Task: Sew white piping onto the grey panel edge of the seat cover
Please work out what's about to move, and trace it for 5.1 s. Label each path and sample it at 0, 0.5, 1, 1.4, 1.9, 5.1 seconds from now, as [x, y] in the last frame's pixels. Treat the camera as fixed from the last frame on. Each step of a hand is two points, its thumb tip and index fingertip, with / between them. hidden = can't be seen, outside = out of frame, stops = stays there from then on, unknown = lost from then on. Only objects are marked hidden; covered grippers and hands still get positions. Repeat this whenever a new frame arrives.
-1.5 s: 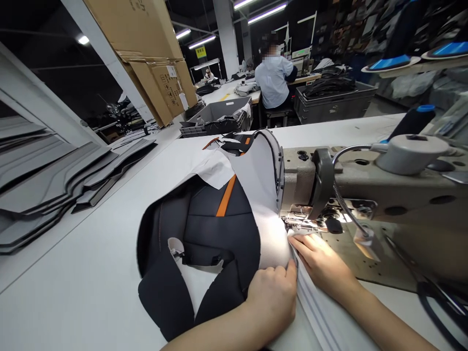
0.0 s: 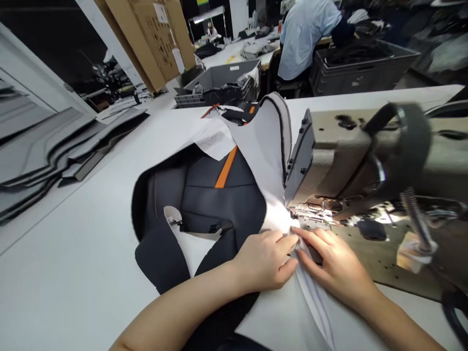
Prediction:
black and grey seat cover: [212, 205] [215, 210] [213, 210] [216, 198] stops
white piping strip: [313, 292] [337, 327] [310, 309] [316, 300] [318, 299] [296, 291]
left hand: [296, 266]/[295, 241] [311, 289]/[303, 284] [284, 287]/[284, 274] [284, 263]/[289, 243] [279, 260]/[293, 243] [272, 274]/[278, 254]
right hand: [301, 248]/[294, 230] [307, 251]/[293, 228] [308, 254]/[294, 239] [306, 250]/[291, 235] [311, 242]/[304, 232] unknown

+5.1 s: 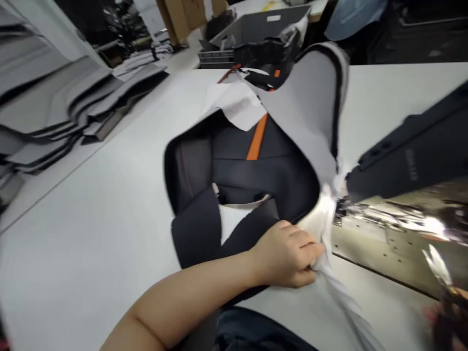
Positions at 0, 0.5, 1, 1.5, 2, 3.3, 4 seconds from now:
white piping strip: [340, 292] [387, 350] outside [383, 345] [392, 347] stops
black-handled scissors: hidden [460, 310] [388, 293] [374, 290] outside outside outside
left hand: [314, 270]/[320, 250] [328, 266]/[337, 253] [347, 240]/[341, 234] [345, 248]/[342, 244] [314, 231]/[323, 213] [324, 213]/[332, 202] [328, 217]/[332, 208]

